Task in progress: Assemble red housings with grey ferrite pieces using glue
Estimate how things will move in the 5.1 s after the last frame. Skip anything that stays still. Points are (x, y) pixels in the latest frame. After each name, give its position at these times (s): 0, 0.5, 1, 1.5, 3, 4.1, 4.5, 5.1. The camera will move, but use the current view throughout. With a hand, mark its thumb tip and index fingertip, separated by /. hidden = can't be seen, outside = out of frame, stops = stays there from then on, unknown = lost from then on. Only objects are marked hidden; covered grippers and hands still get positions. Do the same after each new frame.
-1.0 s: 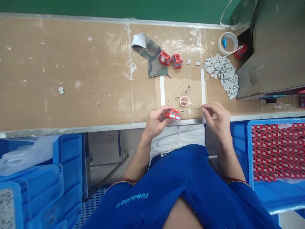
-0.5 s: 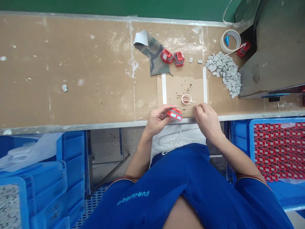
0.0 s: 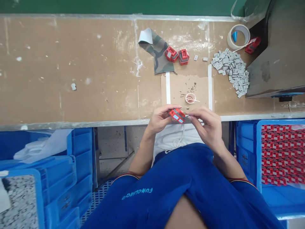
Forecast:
right hand: (189, 116)/(185, 116) (185, 115)/(182, 118) (185, 117)/(179, 117) (187, 119)/(183, 118) (183, 117)/(179, 117) (182, 116)/(181, 120) (183, 118)/(181, 121) (183, 119)/(180, 122)

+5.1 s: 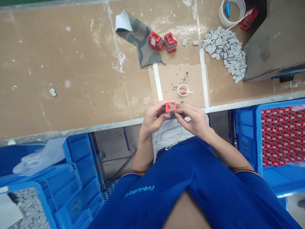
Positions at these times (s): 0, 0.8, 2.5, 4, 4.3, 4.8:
red plastic housing: (171, 107) (167, 117) hidden hidden hidden hidden
red plastic housing: (156, 41) (156, 41) (163, 108) (173, 108) stops
thin glue applicator stick: (187, 92) (187, 92) (187, 92) (188, 100) (183, 103) (181, 104)
left hand: (171, 117)/(176, 102) (167, 126)/(171, 110) (160, 110)/(164, 90) (179, 113)/(177, 104) stops
right hand: (176, 114)/(174, 117) (173, 127)/(173, 126) (248, 94)/(246, 90) (195, 98)/(194, 95) (187, 104)/(185, 102) (185, 105)/(183, 103)

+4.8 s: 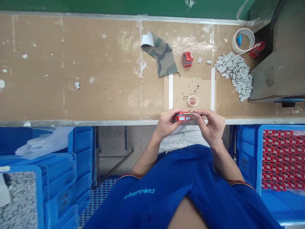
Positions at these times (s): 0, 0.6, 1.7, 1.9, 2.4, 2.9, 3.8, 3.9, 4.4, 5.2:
red plastic housing: (184, 116) (182, 116) (183, 116) (183, 116) (184, 119) (184, 120) (184, 123) (183, 123) (187, 119) (182, 118)
thin glue applicator stick: (191, 113) (196, 100) (196, 97) stops
small grey ferrite piece: hidden hidden hidden hidden (219, 102) (190, 119) (189, 120) (189, 119) hidden hidden
left hand: (186, 120)/(186, 112) (185, 120)/(185, 112) (185, 121)/(186, 113) (185, 121)/(186, 112) (185, 124)/(187, 109) (186, 125)/(187, 113) (186, 125)/(188, 117) (186, 126)/(188, 118) (188, 130)/(190, 112) (186, 127)/(188, 112)
right hand: (195, 115)/(193, 113) (199, 102)/(196, 97) (223, 86)/(217, 86) (219, 93)/(213, 92) (217, 102)/(215, 101) (191, 119)/(188, 120) (190, 121)/(187, 126) (191, 124)/(186, 126) (191, 123)/(187, 122) (188, 122)/(185, 123)

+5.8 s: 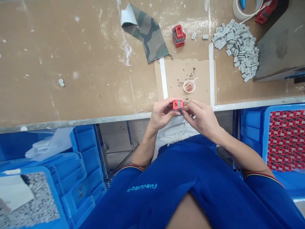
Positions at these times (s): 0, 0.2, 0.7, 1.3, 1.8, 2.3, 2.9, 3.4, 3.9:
red plastic housing: (178, 105) (178, 105) (178, 106) (169, 123) (296, 111) outside hidden hidden hidden
red plastic housing: (179, 36) (179, 36) (179, 36) (179, 36) (181, 38) (151, 55) (171, 94) (175, 102) (176, 101)
left hand: (183, 115)/(183, 101) (183, 116)/(182, 99) (181, 117)/(182, 102) (171, 138)/(171, 113) (196, 49)/(189, 34) (169, 59)/(160, 32) (171, 101)/(172, 86) (178, 110)/(177, 96) (179, 107)/(178, 95)
right hand: (184, 110)/(185, 115) (184, 110)/(185, 115) (183, 111)/(185, 117) (177, 132)/(176, 131) (304, 119)/(298, 122) outside (269, 102)/(266, 101) (192, 82)/(191, 81) (201, 81)/(200, 82)

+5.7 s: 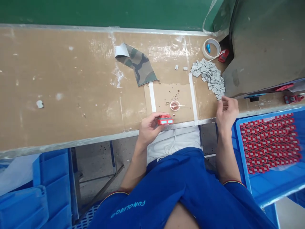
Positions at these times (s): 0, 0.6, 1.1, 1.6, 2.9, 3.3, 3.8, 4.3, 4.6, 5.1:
red plastic housing: (165, 120) (165, 122) (165, 124) (166, 125) (166, 121) (166, 122) (167, 123) (167, 121) (164, 121) (155, 119)
small grey ferrite piece: hidden (219, 102) (172, 122) (171, 122) hidden hidden hidden hidden hidden hidden
left hand: (168, 125)/(167, 115) (168, 127)/(169, 116) (168, 130)/(168, 117) (169, 129)/(170, 116) (170, 129)/(170, 115) (169, 128)/(170, 118) (170, 131)/(171, 117) (168, 128)/(170, 118) (165, 129)/(169, 116) (152, 122)/(160, 112)
right hand: (218, 102)/(217, 97) (220, 105)/(217, 102) (175, 123)/(171, 123) (173, 122)/(171, 124) (173, 123)/(169, 123) (171, 124)/(169, 126) (172, 126)/(169, 127) (171, 125)/(171, 129) (170, 128)/(168, 130) (163, 129)/(158, 125)

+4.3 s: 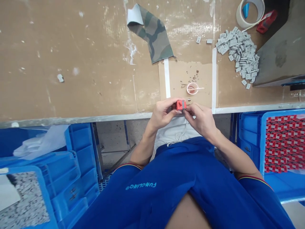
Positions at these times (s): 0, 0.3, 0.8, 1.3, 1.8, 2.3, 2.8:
red plastic housing: (181, 105) (179, 104) (170, 100) (173, 105) (178, 106) (178, 107) (203, 116)
left hand: (183, 112)/(185, 101) (180, 112)/(184, 100) (167, 103)/(174, 94) (169, 105)/(178, 97) (179, 113)/(182, 99) (181, 115)/(183, 102) (175, 112)/(178, 98)
right hand: (185, 110)/(184, 115) (184, 112)/(182, 114) (177, 112)/(172, 107) (178, 111)/(176, 110) (182, 111)/(183, 115) (185, 113)/(186, 117) (213, 123)/(213, 127)

